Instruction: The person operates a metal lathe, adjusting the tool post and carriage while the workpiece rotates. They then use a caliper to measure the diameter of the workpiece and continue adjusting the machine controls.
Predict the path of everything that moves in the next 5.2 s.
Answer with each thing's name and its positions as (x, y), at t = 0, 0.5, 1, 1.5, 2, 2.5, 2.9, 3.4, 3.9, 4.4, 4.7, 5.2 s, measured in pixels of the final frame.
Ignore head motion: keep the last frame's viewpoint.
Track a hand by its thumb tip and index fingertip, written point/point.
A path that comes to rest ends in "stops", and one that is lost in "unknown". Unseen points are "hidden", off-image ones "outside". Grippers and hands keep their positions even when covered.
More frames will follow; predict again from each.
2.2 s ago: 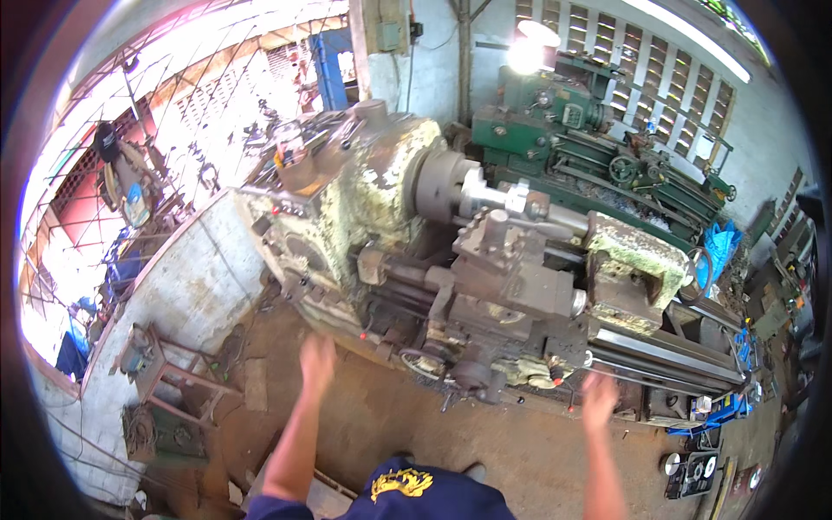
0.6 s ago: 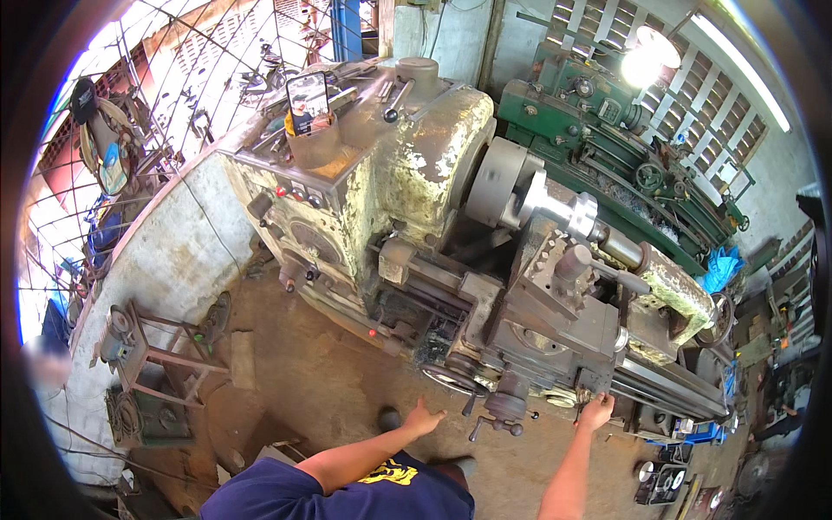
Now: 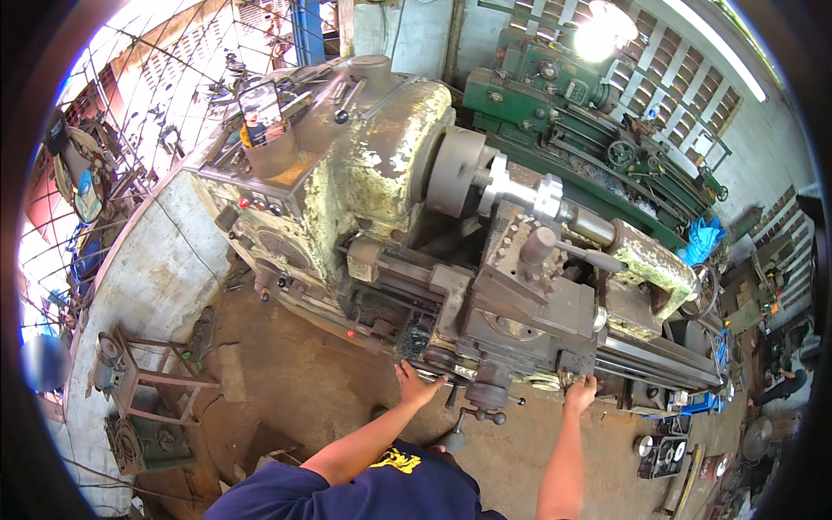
left hand: (447, 379)/(399, 360) (442, 372)/(397, 359) (442, 371)/(398, 356) (437, 373)/(405, 356) (437, 374)/(405, 360) (437, 378)/(414, 370) (436, 382)/(423, 373) (436, 383)/(420, 376) (438, 382)/(421, 374) (442, 379)/(420, 364) stops

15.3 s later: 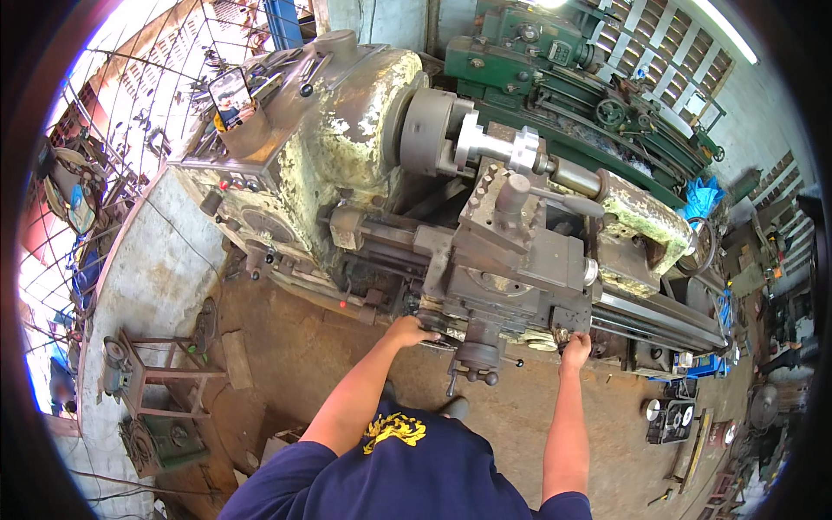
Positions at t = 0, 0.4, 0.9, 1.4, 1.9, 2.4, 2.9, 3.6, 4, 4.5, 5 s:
left hand: (438, 340)/(418, 332) (440, 338)/(424, 327) (442, 338)/(425, 323) (489, 355)/(496, 340) (434, 338)/(428, 317) (424, 348)/(428, 330) (435, 338)/(429, 327) (436, 336)/(418, 316) (429, 342)/(416, 314) (416, 349)/(420, 314) (418, 355)/(421, 317)

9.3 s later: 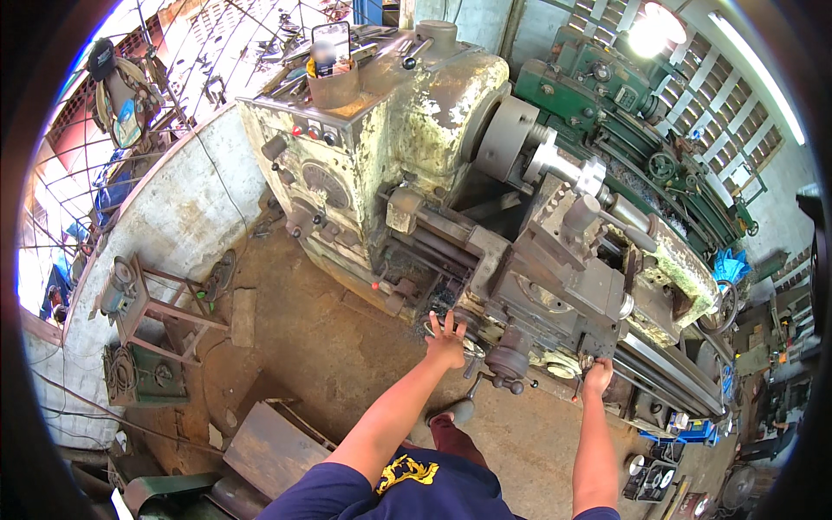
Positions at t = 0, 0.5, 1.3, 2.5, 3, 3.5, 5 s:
left hand: (452, 357)/(462, 321) (453, 357)/(464, 322) (451, 358)/(465, 323) (456, 359)/(467, 324) (455, 359)/(468, 325) (448, 338)/(458, 322) (434, 334)/(439, 325)

